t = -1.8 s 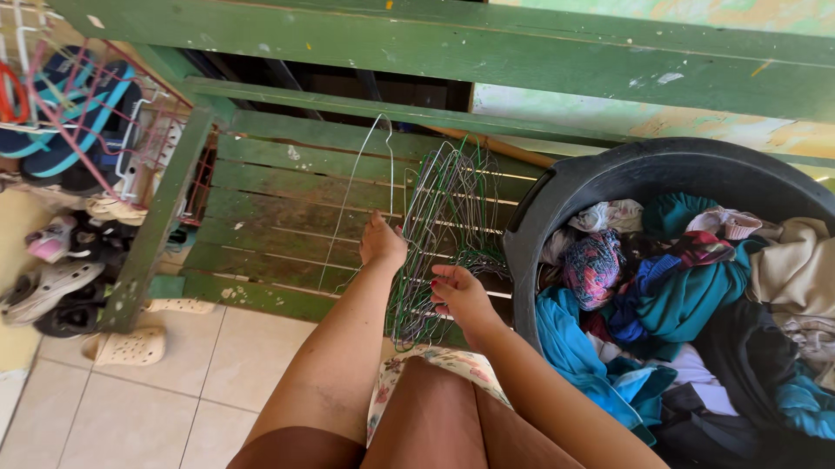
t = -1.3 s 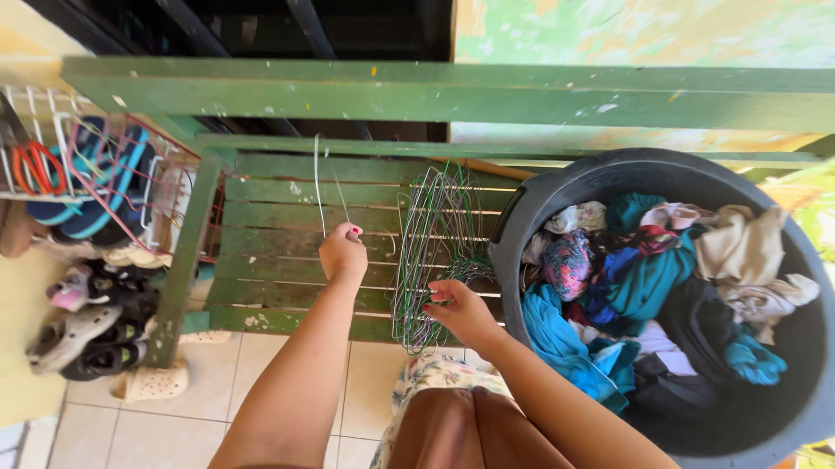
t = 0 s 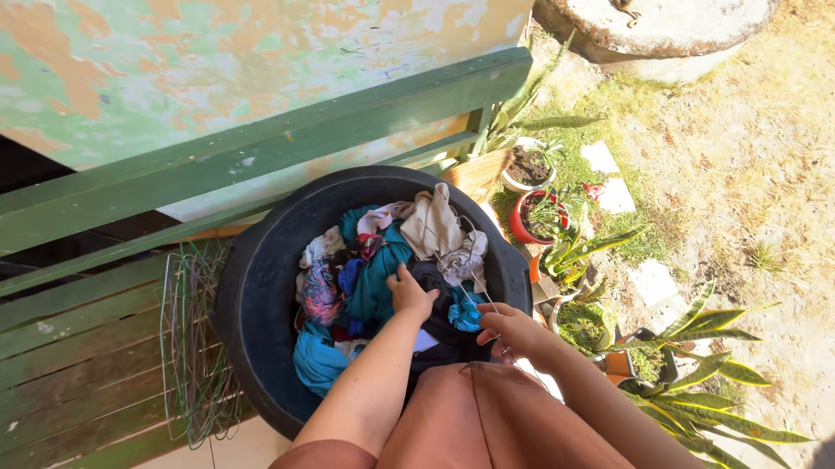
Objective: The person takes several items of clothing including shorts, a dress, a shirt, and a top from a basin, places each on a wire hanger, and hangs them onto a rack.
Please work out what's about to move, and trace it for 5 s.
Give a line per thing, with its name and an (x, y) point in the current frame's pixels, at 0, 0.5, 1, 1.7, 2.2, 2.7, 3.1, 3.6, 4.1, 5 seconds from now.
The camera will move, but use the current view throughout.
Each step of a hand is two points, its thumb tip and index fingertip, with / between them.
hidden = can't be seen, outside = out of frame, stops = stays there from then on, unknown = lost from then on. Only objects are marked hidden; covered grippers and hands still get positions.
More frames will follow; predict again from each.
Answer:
white wire hanger: (483, 293) (498, 312) (453, 306) (371, 295) (352, 231) (312, 254) (489, 162) (425, 276) (359, 356) (322, 337)
black pants: (437, 306) (377, 301) (325, 320) (320, 331) (310, 359) (294, 364) (327, 321) (335, 338) (330, 345) (277, 400)
left hand: (437, 291)/(399, 265) (340, 302)/(369, 296) (247, 274)/(271, 263) (347, 318)/(355, 294) (324, 294)/(344, 273) (305, 324)/(311, 300) (254, 302)/(237, 280) (258, 314)/(267, 261) (276, 303)/(267, 258) (298, 318)/(243, 291)
right hand: (484, 325)/(478, 311) (475, 320)/(460, 299) (375, 328)/(364, 309) (383, 272)/(371, 284) (361, 310)/(378, 251) (324, 307)/(324, 300) (444, 200)/(423, 188) (435, 316)/(451, 273) (408, 381)/(387, 356) (399, 392)/(347, 336)

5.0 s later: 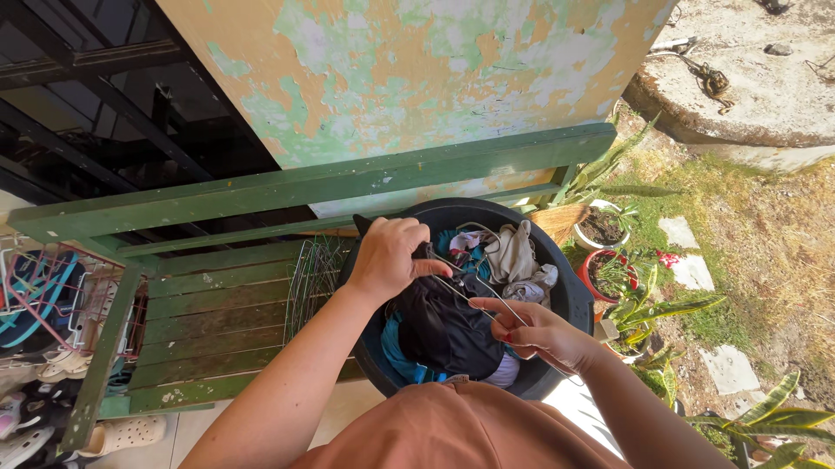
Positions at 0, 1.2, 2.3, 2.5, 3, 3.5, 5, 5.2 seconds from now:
white wire hanger: (472, 287) (423, 270) (408, 271) (434, 263) (454, 259) (592, 193) hidden hidden
black pants: (441, 319) (439, 335) (430, 308) (438, 316) (450, 310) (532, 270) outside outside
left hand: (450, 275)/(414, 250) (392, 233)/(382, 256) (396, 257)/(375, 273) (366, 267)/(353, 277) (386, 265)/(370, 268) (502, 165)/(476, 162) outside outside
right hand: (515, 346)/(472, 303) (415, 331)/(423, 324) (468, 277)/(477, 276) (509, 273)/(514, 287) (535, 291)/(532, 280) (695, 272)/(696, 256) unknown

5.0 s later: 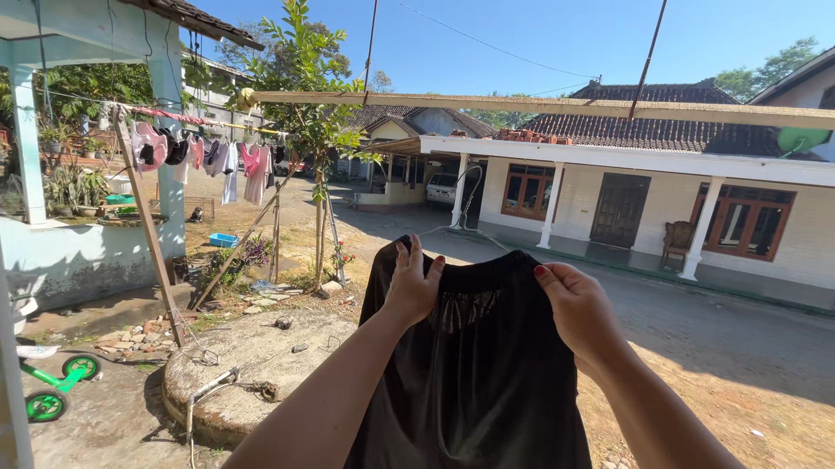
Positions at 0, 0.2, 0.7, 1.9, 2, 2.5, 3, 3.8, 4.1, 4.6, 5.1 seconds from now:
white wire hanger: (463, 238) (458, 209) (474, 133) (491, 116) (492, 124) (485, 145) (474, 120) hidden hidden hidden hidden
black pants: (470, 365) (474, 338) (456, 256) (482, 244) (483, 249) (460, 267) (455, 286) (455, 286) (455, 286) hidden hidden
left hand: (439, 258)/(406, 234) (458, 236)/(435, 218) (472, 163)/(473, 152) (460, 163)/(462, 168) (459, 164)/(461, 169) (461, 169)/(463, 172) (467, 208)/(465, 198) outside outside unknown
right hand: (542, 272)/(530, 276) (523, 232)/(512, 242) (492, 162)/(490, 175) (498, 137)/(500, 144) (500, 139)/(503, 145) (486, 155)/(488, 164) (475, 191)/(491, 183) outside outside unknown

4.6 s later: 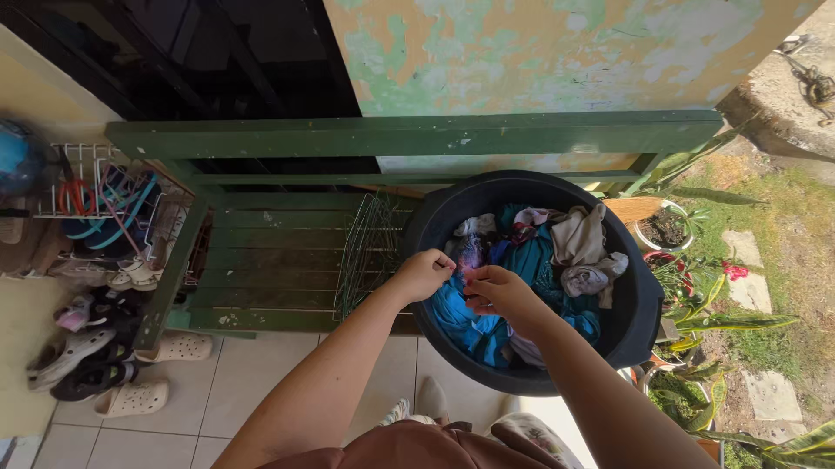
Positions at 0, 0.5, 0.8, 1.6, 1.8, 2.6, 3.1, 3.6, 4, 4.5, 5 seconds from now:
green wire hanger: hidden hidden hidden (359, 269) (364, 258) (584, 267) (609, 268) (601, 211) (591, 209) (568, 301) (602, 256)
pink and blue patterned garment: (470, 255) (470, 255) (470, 255) (470, 255) (470, 255) (471, 247) (476, 251) (524, 232) (534, 205) (521, 320) (517, 298)
left hand: (454, 273)/(452, 269) (378, 280)/(380, 277) (393, 266)/(384, 260) (349, 269)/(351, 268) (367, 237)/(370, 234) (472, 265)/(457, 258) (477, 259)/(451, 255) (496, 248)/(507, 227) (505, 195)/(536, 189) (518, 316)/(520, 318) (477, 272)/(479, 280)
right hand: (472, 281)/(466, 280) (388, 293)/(392, 276) (391, 293)/(397, 276) (375, 304)/(390, 295) (365, 284)/(389, 262) (584, 305)/(568, 309) (603, 305)/(583, 305) (578, 287)/(577, 251) (562, 268)/(551, 256) (566, 285)/(559, 286) (587, 292)/(577, 297)

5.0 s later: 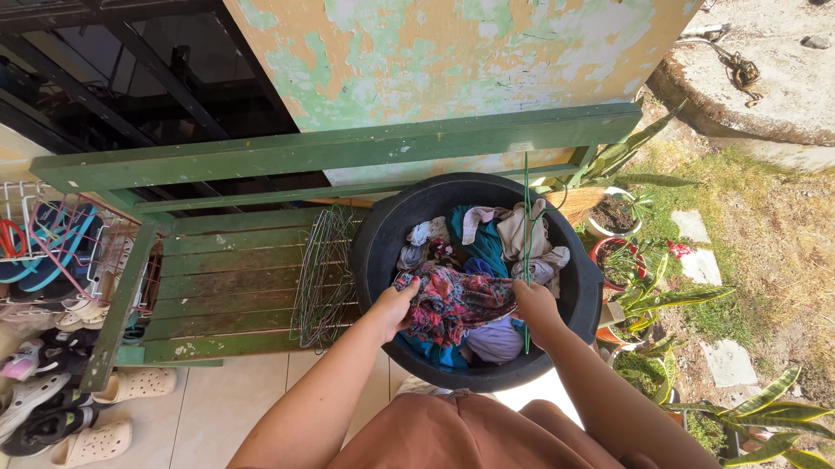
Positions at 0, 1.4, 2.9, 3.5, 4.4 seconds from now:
green wire hanger: (527, 254) (562, 256) (474, 271) (418, 224) (431, 266)
pink and blue patterned garment: (454, 302) (445, 287) (451, 297) (441, 287) (456, 281)
left hand: (415, 281)/(419, 288) (372, 256)/(367, 244) (453, 271)/(434, 255) (382, 225)/(381, 239) (426, 247)/(415, 251)
right hand: (516, 289)/(508, 295) (542, 282)/(548, 295) (503, 303)/(484, 292) (506, 282)/(509, 271) (540, 293)/(526, 248)

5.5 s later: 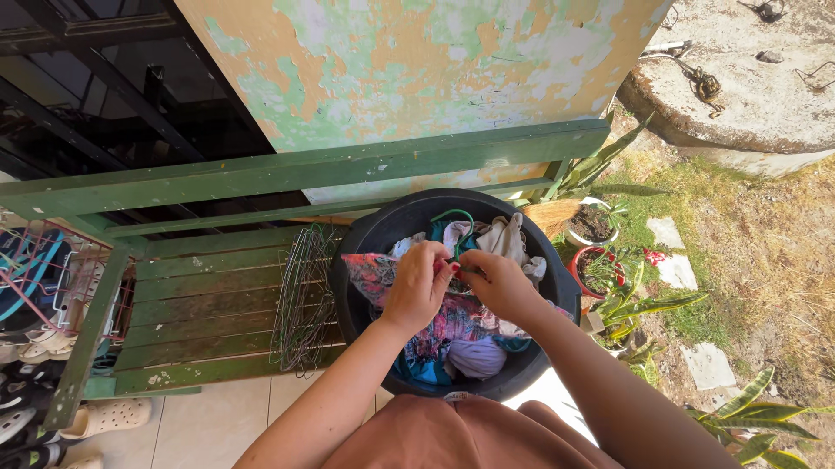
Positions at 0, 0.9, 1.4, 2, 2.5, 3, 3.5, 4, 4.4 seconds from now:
green wire hanger: (457, 267) (530, 239) (536, 249) (528, 232) (517, 233) (435, 234) (404, 236) (439, 244) (420, 243)
pink and blue patterned garment: (444, 306) (470, 278) (460, 279) (465, 278) (457, 279) (444, 281) (436, 282) (438, 280) (429, 290)
left hand: (460, 265)/(449, 259) (426, 298)/(377, 267) (345, 224)/(340, 222) (398, 233)/(397, 228) (372, 214)/(368, 209) (367, 242)/(353, 246) (343, 245)/(333, 251) (365, 258)/(348, 258) (356, 252)/(342, 257)
right hand: (459, 280)/(461, 268) (534, 219)/(524, 227) (554, 225)/(560, 233) (542, 212)/(531, 224) (526, 213)/(515, 225) (525, 246)/(518, 225) (547, 228)/(553, 199) (516, 241)/(511, 241) (517, 274)/(514, 263)

